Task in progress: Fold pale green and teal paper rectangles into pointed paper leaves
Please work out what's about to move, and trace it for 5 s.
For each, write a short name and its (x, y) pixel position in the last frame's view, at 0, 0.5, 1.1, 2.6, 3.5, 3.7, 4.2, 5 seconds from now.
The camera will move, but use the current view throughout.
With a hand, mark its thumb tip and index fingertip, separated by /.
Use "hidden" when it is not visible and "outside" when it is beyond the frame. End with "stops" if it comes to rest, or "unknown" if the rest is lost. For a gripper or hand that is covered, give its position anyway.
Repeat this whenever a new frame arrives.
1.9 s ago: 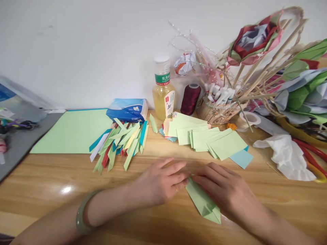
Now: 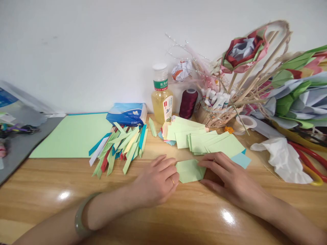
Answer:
pale green folded paper leaf: (189, 171) (188, 172) (188, 173) (187, 172) (186, 171) (186, 172) (187, 171) (180, 168)
left hand: (177, 181)/(176, 179) (175, 176)/(173, 179) (179, 178)/(178, 181) (177, 176)/(176, 179) (173, 175)/(173, 177) (174, 176)/(174, 177) (182, 179)/(184, 180) (174, 182)/(176, 178)
right hand: (203, 176)/(197, 167) (203, 178)/(199, 174) (203, 174)/(204, 182) (201, 172)/(203, 180) (200, 168)/(202, 177) (200, 169)/(203, 177) (201, 168)/(203, 176) (203, 181)/(191, 173)

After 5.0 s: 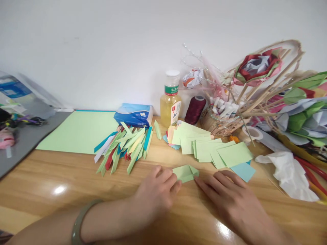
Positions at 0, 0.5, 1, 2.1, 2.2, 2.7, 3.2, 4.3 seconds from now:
pale green folded paper leaf: (184, 174) (183, 175) (185, 178) (191, 185) (191, 186) (190, 188) (191, 185) (191, 184)
left hand: (176, 187)/(178, 183) (167, 191)/(166, 194) (176, 189)/(183, 181) (181, 186)/(180, 188) (183, 190)/(181, 190) (180, 193)/(179, 193) (180, 187)/(180, 190) (176, 185)/(177, 187)
right hand: (207, 189)/(194, 179) (207, 187)/(196, 181) (207, 214)/(190, 203) (207, 186)/(204, 190) (207, 186)/(205, 191) (207, 190)/(208, 196) (207, 184)/(207, 193) (206, 182)/(208, 190)

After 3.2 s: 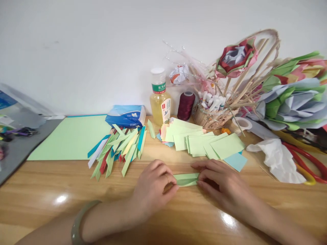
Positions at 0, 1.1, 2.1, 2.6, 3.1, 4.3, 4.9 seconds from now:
left hand: (176, 183)/(175, 186) (171, 181)/(173, 183) (177, 196)/(184, 187) (176, 195)/(182, 185) (173, 196)/(179, 187) (178, 187)/(177, 186) (176, 180)/(176, 187)
right hand: (201, 178)/(201, 186) (200, 175)/(203, 183) (209, 202)/(187, 193) (209, 201)/(189, 191) (215, 194)/(200, 185) (199, 183)/(191, 166) (192, 179)/(189, 179)

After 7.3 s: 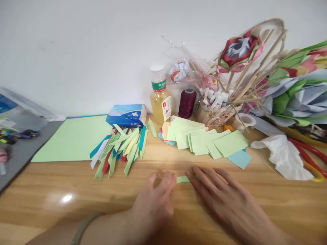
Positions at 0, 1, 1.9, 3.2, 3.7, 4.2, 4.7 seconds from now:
pale green folded paper leaf: (182, 179) (181, 180) (181, 178) (188, 178) (189, 175) (191, 173) (127, 118)
left hand: (174, 188)/(176, 184) (176, 185)/(173, 183) (179, 177)/(174, 179) (186, 178)/(185, 193) (179, 179)/(184, 190) (180, 180)/(179, 195) (120, 127)/(124, 131)
right hand: (211, 193)/(190, 175) (189, 180)/(183, 174) (193, 181)/(183, 175) (187, 180)/(186, 189) (195, 168)/(198, 180) (199, 163)/(198, 170) (200, 155)/(203, 166)

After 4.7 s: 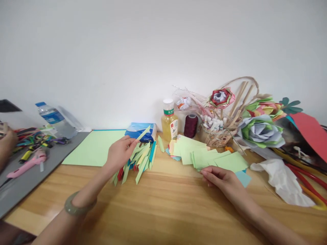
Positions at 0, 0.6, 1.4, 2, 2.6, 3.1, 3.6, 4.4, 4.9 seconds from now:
pale green folded paper leaf: (143, 134) (127, 123) (127, 141) (122, 143) hidden hidden hidden hidden hidden
pale green paper rectangle: (231, 162) (231, 162) (231, 162) (231, 162) (231, 162) (231, 162) (225, 164) (205, 188) (200, 184)
left hand: (137, 140)/(139, 144) (125, 130)/(128, 130) (126, 146)/(123, 155) (119, 149)/(120, 150) (164, 153)/(168, 146) (171, 158)/(175, 156) (217, 196)/(217, 182) unknown
right hand: (201, 170)/(204, 181) (200, 172)/(203, 182) (198, 174)/(202, 184) (199, 175)/(201, 185) (200, 175)/(202, 186) (234, 171)/(230, 156) (230, 175)/(221, 164) (215, 198)/(207, 196) (198, 194)/(204, 201)

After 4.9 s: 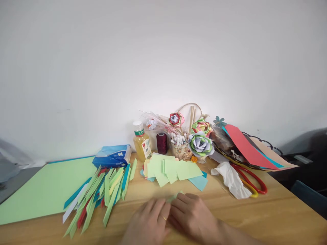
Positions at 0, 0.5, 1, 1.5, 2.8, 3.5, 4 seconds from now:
pale green paper rectangle: (171, 199) (167, 208) (166, 207) (168, 205) (169, 207) (169, 209) (169, 209)
right hand: (169, 211)/(175, 219) (178, 208)/(177, 216) (178, 200)/(179, 209) (180, 198)/(180, 198) (182, 198)/(183, 199) (182, 201)/(185, 203) (182, 201)/(185, 201)

